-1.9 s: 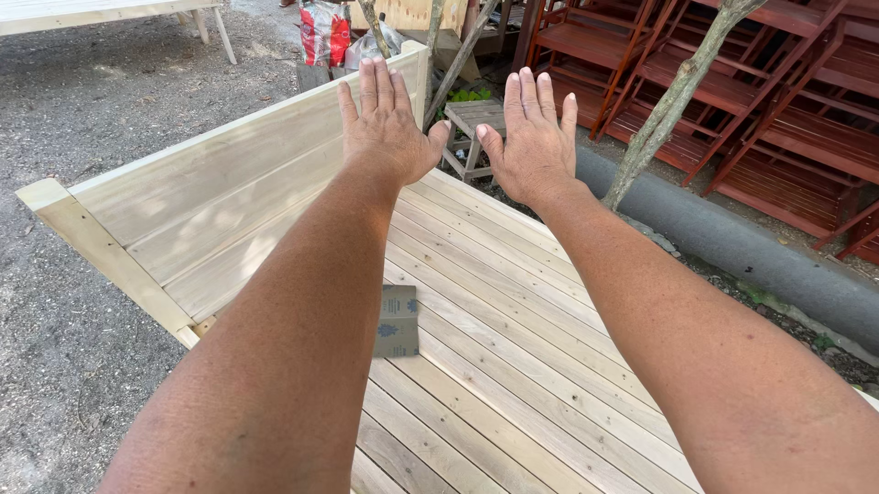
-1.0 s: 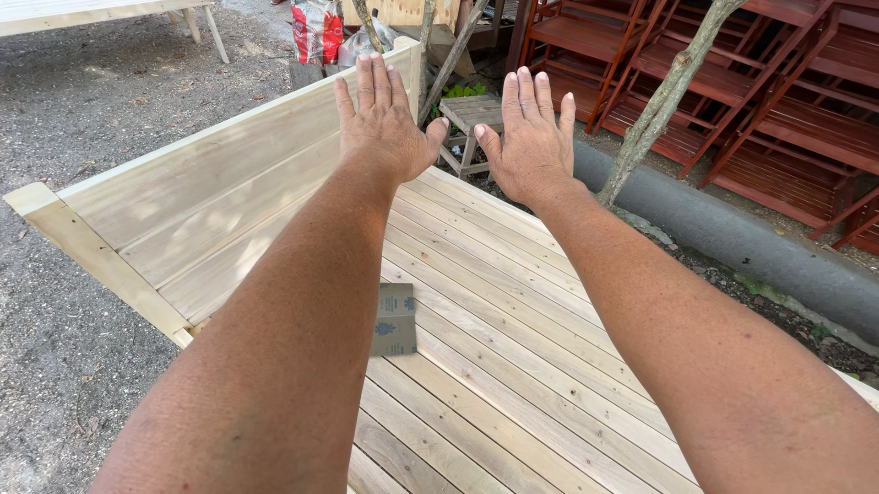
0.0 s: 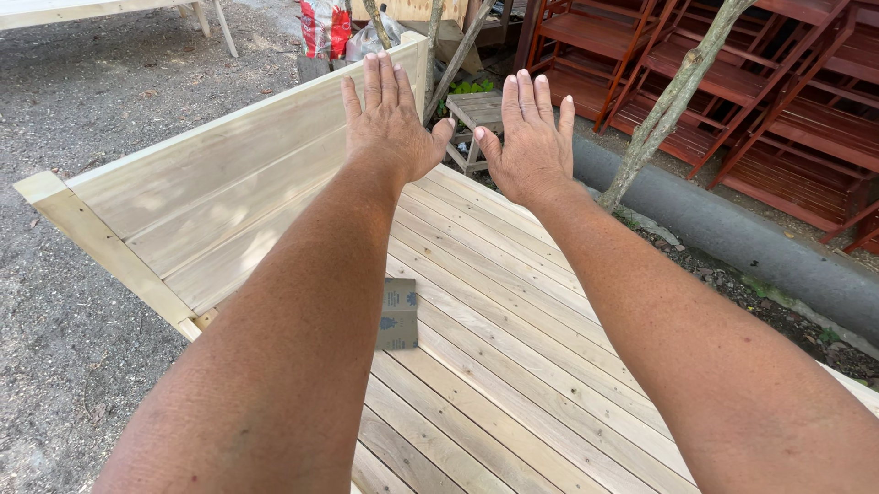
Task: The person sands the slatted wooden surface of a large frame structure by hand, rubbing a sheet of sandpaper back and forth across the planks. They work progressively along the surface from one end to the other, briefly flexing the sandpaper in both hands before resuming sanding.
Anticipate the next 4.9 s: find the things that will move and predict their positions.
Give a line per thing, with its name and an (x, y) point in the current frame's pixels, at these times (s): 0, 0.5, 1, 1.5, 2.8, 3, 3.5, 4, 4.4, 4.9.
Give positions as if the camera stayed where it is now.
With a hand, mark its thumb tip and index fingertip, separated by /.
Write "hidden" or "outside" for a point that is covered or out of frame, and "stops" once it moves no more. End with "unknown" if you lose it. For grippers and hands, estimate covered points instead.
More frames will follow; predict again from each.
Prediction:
dark sandpaper sheet with printed backing: (396, 313) (396, 313) (396, 313) (396, 313) (395, 301) (397, 293) (407, 262) (389, 228) (398, 229) (408, 315)
left hand: (472, 103)/(406, 34) (447, 131)/(393, 69) (391, 173)/(374, 124) (387, 256)/(390, 210) (400, 281)/(401, 265) (401, 271)/(401, 263) (407, 286)/(414, 248) (384, 221)/(391, 224) (378, 224)/(380, 232) (330, 266)/(331, 246)
right hand: (450, 101)/(497, 33) (427, 140)/(466, 87) (385, 193)/(423, 162) (402, 264)/(437, 242) (399, 295)/(425, 281) (408, 285)/(412, 284) (433, 258)/(423, 254) (408, 226)/(398, 238) (405, 216)/(412, 225) (386, 326)/(406, 299)

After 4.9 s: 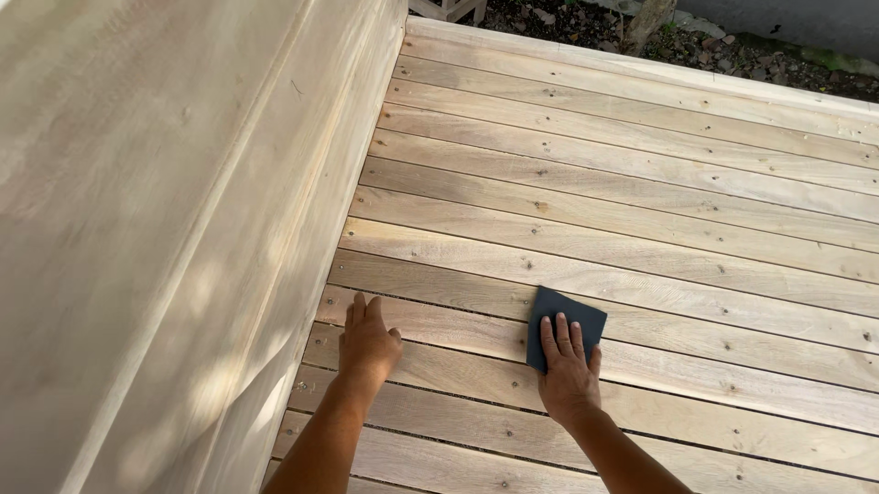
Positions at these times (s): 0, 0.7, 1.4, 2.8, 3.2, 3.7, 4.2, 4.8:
dark sandpaper sheet with printed backing: (564, 329) (635, 310) (551, 244) (527, 232) (523, 216) (472, 211) (478, 206) (463, 203)
left hand: (404, 317)/(376, 274) (441, 263)/(396, 232) (474, 237)/(444, 196) (462, 238)/(446, 193) (437, 232)/(409, 191) (432, 235)/(408, 193) (425, 240)/(406, 198) (424, 239)/(407, 198)
right hand: (534, 359)/(540, 301) (592, 296)/(609, 264) (506, 259)/(520, 215) (497, 252)/(490, 214) (491, 228)/(495, 186) (445, 239)/(435, 198) (452, 228)/(444, 193) (439, 228)/(427, 192)

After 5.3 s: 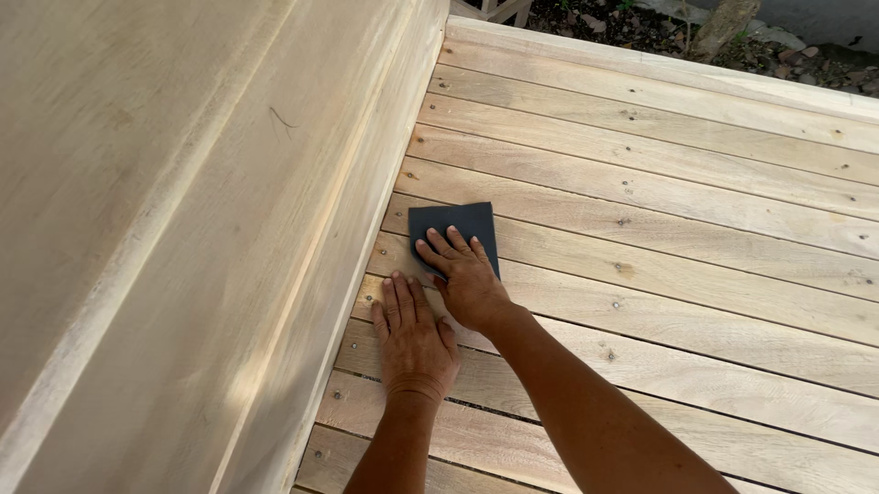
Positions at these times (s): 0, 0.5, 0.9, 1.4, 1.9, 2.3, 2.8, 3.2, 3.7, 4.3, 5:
dark sandpaper sheet with printed backing: (453, 244) (488, 245) (456, 240) (429, 236) (614, 246) (673, 263) (494, 217) (468, 206) (745, 248) (631, 231) (667, 235)
left hand: (448, 298)/(408, 251) (441, 302)/(409, 258) (428, 292)/(391, 250) (421, 290)/(397, 247) (451, 286)/(398, 249) (448, 293)/(409, 259) (442, 259)/(411, 209) (439, 263)/(412, 215) (442, 265)/(410, 219) (445, 258)/(410, 210) (449, 259)/(408, 213)
right hand: (424, 266)/(413, 225) (455, 274)/(441, 226) (425, 267)/(408, 218) (396, 261)/(378, 211) (555, 245)/(573, 203) (613, 257)/(626, 220) (454, 235)/(446, 193) (420, 213)/(423, 173) (687, 223)/(698, 196) (586, 231)/(580, 198) (615, 229)/(618, 199)

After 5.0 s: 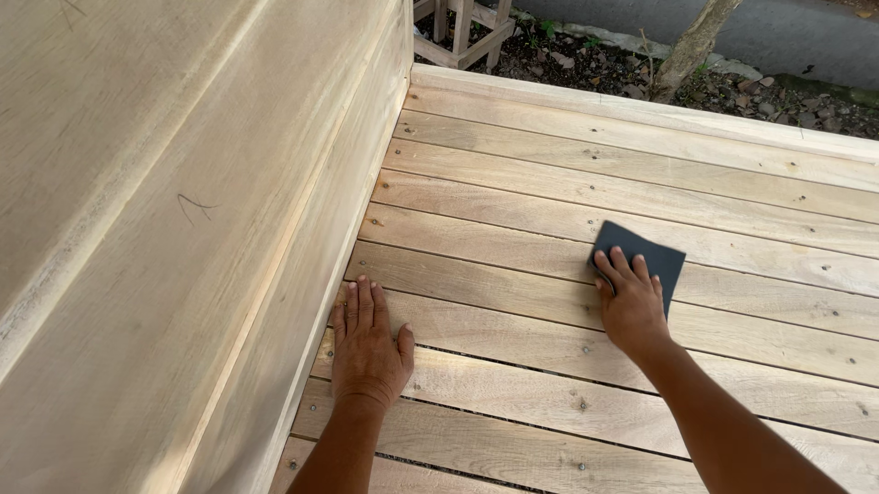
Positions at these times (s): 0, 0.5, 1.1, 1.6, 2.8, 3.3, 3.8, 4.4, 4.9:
dark sandpaper sheet with printed backing: (636, 270) (624, 252) (577, 247) (516, 254) (424, 277) (736, 287) (556, 305) (467, 327) (414, 322)
left hand: (417, 305)/(373, 259) (419, 305)/(374, 257) (419, 306)/(374, 259) (409, 308)/(375, 256) (389, 310)/(357, 262) (393, 300)/(356, 258) (395, 313)/(360, 264) (393, 357)/(366, 305) (376, 352)/(349, 314)
right hand: (585, 266)/(586, 235) (575, 251)/(574, 221) (528, 250)/(527, 217) (473, 272)/(467, 232) (389, 303)/(367, 253) (683, 277)/(679, 243) (516, 321)/(509, 282) (440, 355)/(421, 307) (383, 355)/(368, 304)

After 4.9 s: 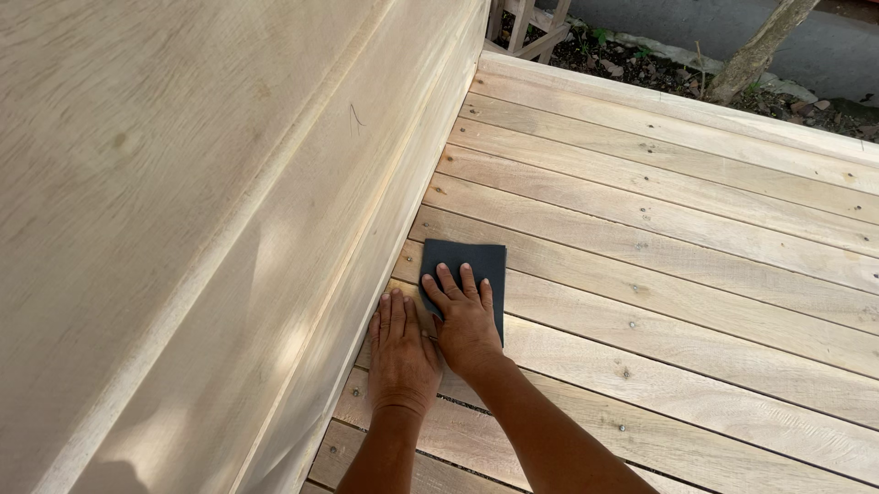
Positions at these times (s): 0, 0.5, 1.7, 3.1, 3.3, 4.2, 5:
dark sandpaper sheet with printed backing: (463, 290) (472, 288) (579, 356) (812, 429) (658, 369) (764, 393) outside
left hand: (430, 309)/(405, 274) (426, 307)/(407, 277) (413, 322)/(402, 286) (535, 346)/(517, 302) (531, 345)/(514, 305) stops
right hand: (431, 316)/(422, 268) (443, 314)/(428, 263) (545, 380)/(534, 333) (756, 408)/(763, 375) (617, 384)/(618, 338) (718, 398)/(720, 358) (816, 390)/(828, 366)

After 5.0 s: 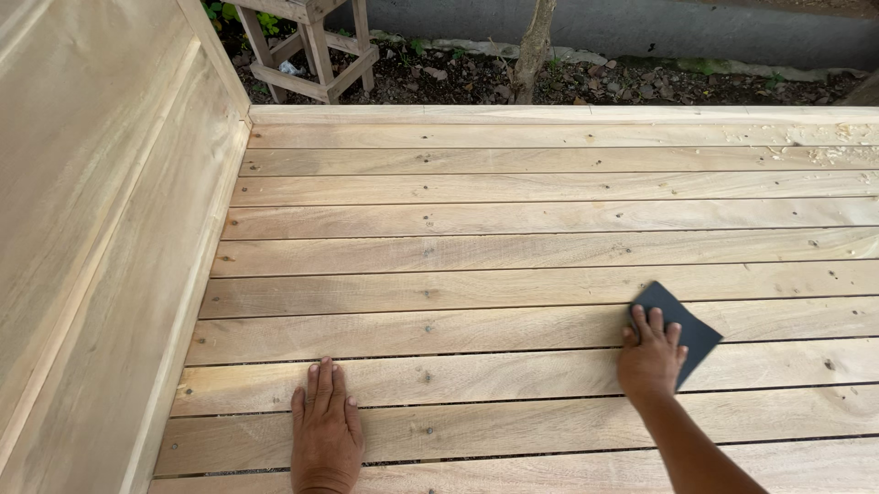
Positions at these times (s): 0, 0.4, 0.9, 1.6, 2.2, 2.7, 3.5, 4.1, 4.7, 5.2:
dark sandpaper sheet with printed backing: (673, 335) (640, 308) (589, 306) (626, 295) (557, 299) (490, 314) (420, 312) (403, 315) (367, 313) (463, 312)
left hand: (358, 378)/(336, 341) (354, 383)/(332, 345) (458, 337)/(410, 302) (452, 343)/(411, 312) (443, 338)/(414, 301) (443, 338)/(406, 307) (320, 340)/(293, 301) (320, 341)/(293, 304) (319, 342)/(297, 306) (271, 374)/(239, 332)
right hand: (621, 319)/(628, 294) (607, 316)/(602, 284) (566, 334)/(552, 295) (596, 308)/(587, 275) (542, 323)/(520, 283) (471, 338)/(461, 294) (405, 342)/(388, 304) (388, 343)/(373, 304) (350, 342)/(335, 304) (431, 325)/(429, 282)

